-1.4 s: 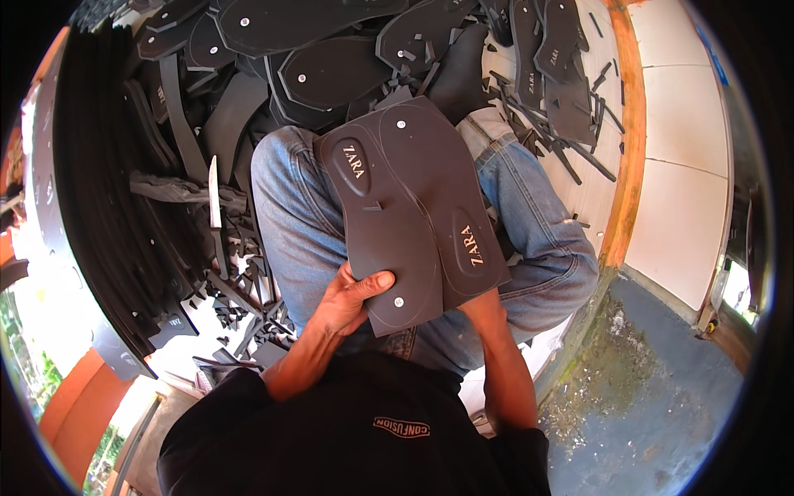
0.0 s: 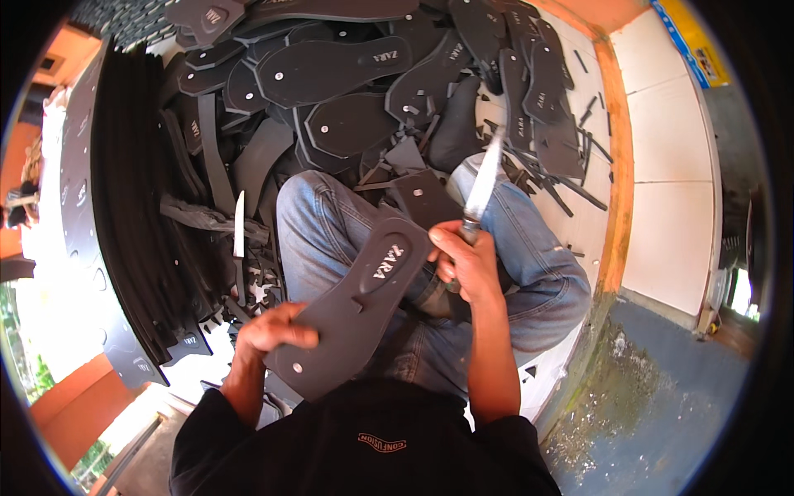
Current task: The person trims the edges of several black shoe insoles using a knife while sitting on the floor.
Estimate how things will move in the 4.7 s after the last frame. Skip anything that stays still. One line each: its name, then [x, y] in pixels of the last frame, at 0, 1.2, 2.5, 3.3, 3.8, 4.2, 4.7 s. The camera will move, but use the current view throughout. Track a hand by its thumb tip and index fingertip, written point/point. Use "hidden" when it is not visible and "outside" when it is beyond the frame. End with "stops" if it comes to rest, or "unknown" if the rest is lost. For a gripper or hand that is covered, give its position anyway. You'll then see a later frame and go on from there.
knife with dark handle: [475, 211] [457, 322] [500, 294] [499, 288] [489, 306] [496, 267] [448, 310]
black ZARA insole: [351, 310] [390, 333] [432, 226] [421, 253] [410, 263] [399, 269] [383, 333]
left hand: [305, 320]/[329, 315] [418, 277]/[415, 279] [473, 235]/[479, 250] [457, 280]/[457, 284] [443, 296]/[447, 298] [426, 309]/[428, 302] [390, 266]/[399, 258]
right hand: [439, 231]/[433, 235] [447, 323]/[459, 336] [491, 301]/[496, 325] [488, 296]/[493, 309] [485, 322]/[490, 329] [471, 291]/[473, 306] [438, 315]/[452, 332]

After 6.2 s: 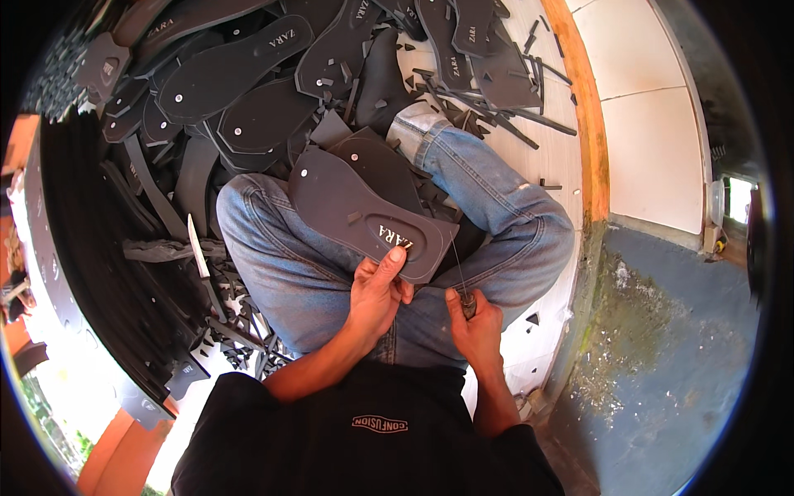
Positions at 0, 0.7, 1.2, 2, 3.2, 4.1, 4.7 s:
knife with dark handle: [463, 283] [452, 231] [468, 43] [466, 220] [487, 228] [501, 224] [498, 224]
black ZARA insole: [366, 217] [344, 227] outside outside stops
black ZARA insole: [382, 167] [382, 167] [382, 167] [332, 202] [418, 132] [463, 169] [445, 160]
left hand: [396, 249]/[407, 255] [373, 269]/[381, 273] [347, 203]/[343, 191] [289, 165]/[294, 173] [385, 242]/[381, 230] [389, 264]/[392, 241] [389, 260]/[393, 246]
right hand: [451, 293]/[464, 312] [420, 261]/[427, 276] [432, 72]/[422, 101] [434, 254]/[427, 250] [436, 224]/[432, 222] [449, 235]/[450, 212] [445, 230]/[448, 213]

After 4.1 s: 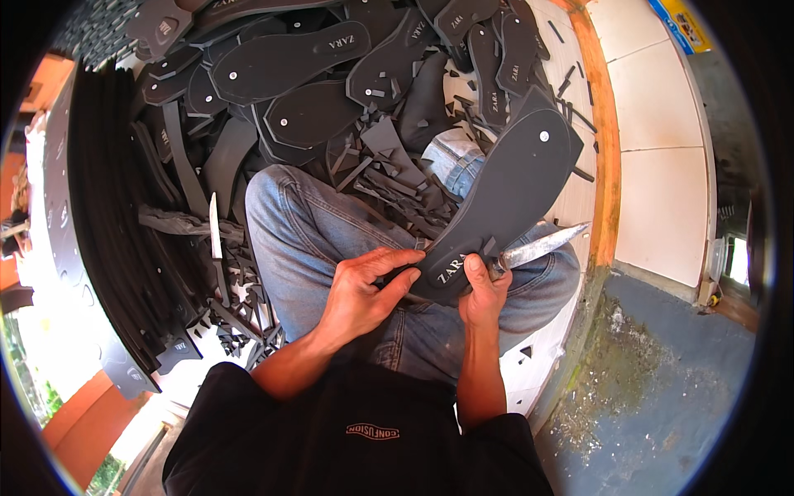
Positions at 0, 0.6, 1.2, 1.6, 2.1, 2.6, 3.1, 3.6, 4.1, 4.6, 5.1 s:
knife with dark handle: [519, 254] [516, 254] [513, 263] [509, 267] [514, 268] [517, 271] [508, 282] [516, 278] [516, 270] [414, 247] [372, 239]
black ZARA insole: [506, 198] [493, 189] [505, 198] [504, 205] [505, 211] [507, 212] [518, 212] [512, 215] [510, 214] [387, 197] [362, 193]
left hand: [413, 275]/[419, 253] [412, 272]/[418, 259] [407, 268]/[413, 251] [413, 264]/[417, 249] [415, 258]/[417, 238] [416, 255]/[415, 242] [409, 250]/[405, 248] [414, 260]/[413, 260] [400, 250]/[405, 238] [307, 285]/[306, 271] [294, 275]/[291, 270]
right hand: [471, 257]/[473, 236] [467, 252]/[471, 237] [467, 251]/[469, 246] [466, 253]/[467, 247] [473, 250]/[472, 246] [478, 251]/[474, 245] [473, 250]/[471, 253] [478, 249]/[472, 248] [481, 246]/[475, 245] [368, 245]/[369, 243] [333, 248]/[341, 244]

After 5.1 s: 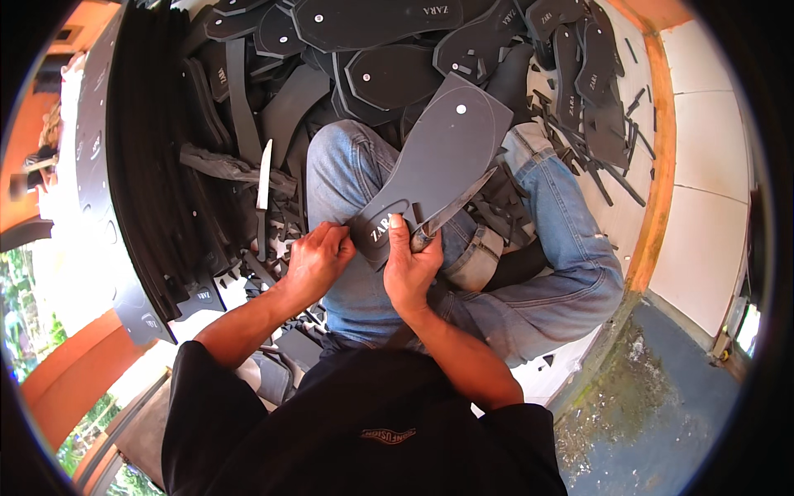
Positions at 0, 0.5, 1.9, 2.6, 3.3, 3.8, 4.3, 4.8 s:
knife with dark handle: [440, 217] [446, 212] [497, 226] [537, 232] [566, 266] [561, 264] [568, 257] [565, 246]
black ZARA insole: [434, 167] [434, 171] [492, 174] [517, 191] [542, 225] [535, 205] [538, 204] [540, 192]
left hand: [346, 240]/[344, 234] [345, 245]/[343, 233] [371, 223]/[373, 215] [405, 248]/[407, 236] [362, 146]/[344, 113] [480, 259]/[473, 264] [471, 272]/[479, 243] [468, 244]/[468, 248]
right hand: [399, 218]/[406, 216] [405, 215]/[411, 210] [454, 223]/[463, 212] [489, 231]/[493, 218] [515, 272]/[517, 259] [509, 264]/[511, 252] [520, 250]/[520, 245] [518, 242]/[522, 234]

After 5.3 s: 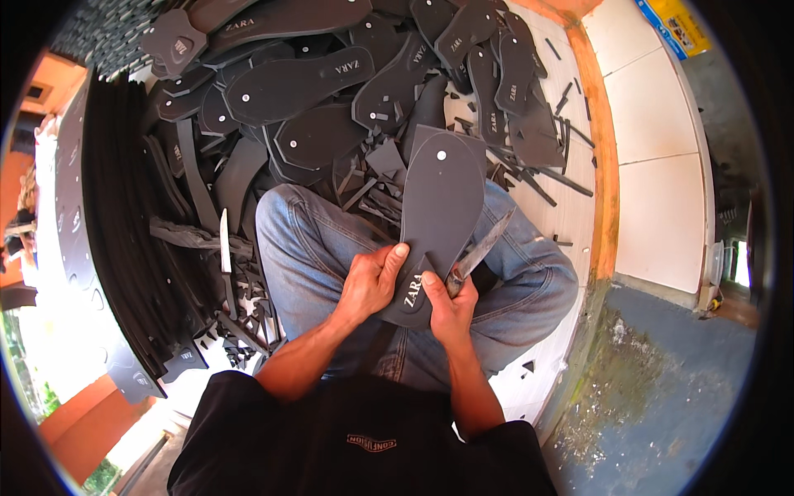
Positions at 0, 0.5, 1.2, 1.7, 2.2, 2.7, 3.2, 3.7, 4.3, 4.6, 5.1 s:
knife with dark handle: [471, 258] [448, 308] [446, 310] [528, 208] [513, 287] [471, 312] [457, 281] [430, 319] [428, 271] [516, 272] [473, 315]
black ZARA insole: [437, 223] [366, 317] [381, 334] [412, 283] [391, 253] [388, 259] [371, 274] [363, 331] [375, 342] [375, 155] [391, 246]
left hand: [406, 247]/[402, 259] [374, 244]/[369, 251] [400, 290]/[398, 284] [373, 239]/[401, 245] [418, 271]/[420, 261] [415, 282]/[414, 268] [377, 294]/[378, 284] [363, 251]/[369, 260] [393, 271]/[394, 268] [308, 230]/[316, 219] [432, 288]/[429, 274]
right hand: [430, 275]/[435, 258] [424, 325]/[430, 330] [432, 309]/[442, 310] [483, 220]/[479, 227] [479, 286]/[473, 310] [467, 318]/[474, 335] [426, 312]/[428, 318] [412, 312]/[431, 327] [410, 270]/[420, 272] [486, 280]/[487, 304] [468, 318]/[474, 337]

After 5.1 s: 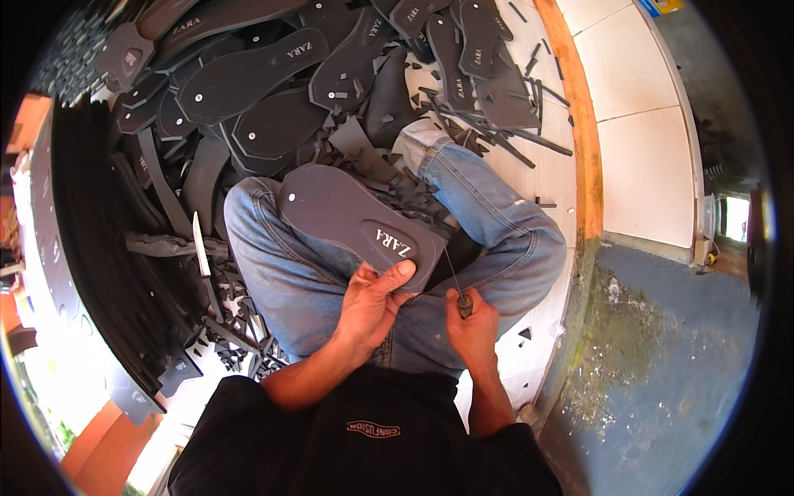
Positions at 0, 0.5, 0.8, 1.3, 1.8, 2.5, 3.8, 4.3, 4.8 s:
knife with dark handle: [458, 288] [437, 265] [446, 241] [476, 72] [462, 201] [416, 215] [595, 197] [530, 226] [574, 172]
black ZARA insole: [360, 226] [346, 233] [340, 231] outside outside stops
large black sheet of uncut insoles: [50, 260] [50, 260] [50, 260] [50, 260] [70, 280] [87, 283] [400, 185] [385, 200] [411, 134]
left hand: [407, 264]/[403, 250] [398, 278]/[396, 266] [381, 279]/[391, 274] [220, 247]/[222, 235] [105, 382]/[98, 390] [113, 384]/[122, 372] [413, 239]/[408, 224] [284, 315]/[282, 287] [368, 257]/[365, 230]
right hand: [452, 292]/[461, 310] [430, 274]/[439, 281] [411, 276]/[412, 285] [457, 74]/[438, 95] [437, 211]/[435, 215] [398, 234]/[399, 237] [570, 202]/[565, 203] [489, 221]/[490, 235] [538, 177]/[535, 192]

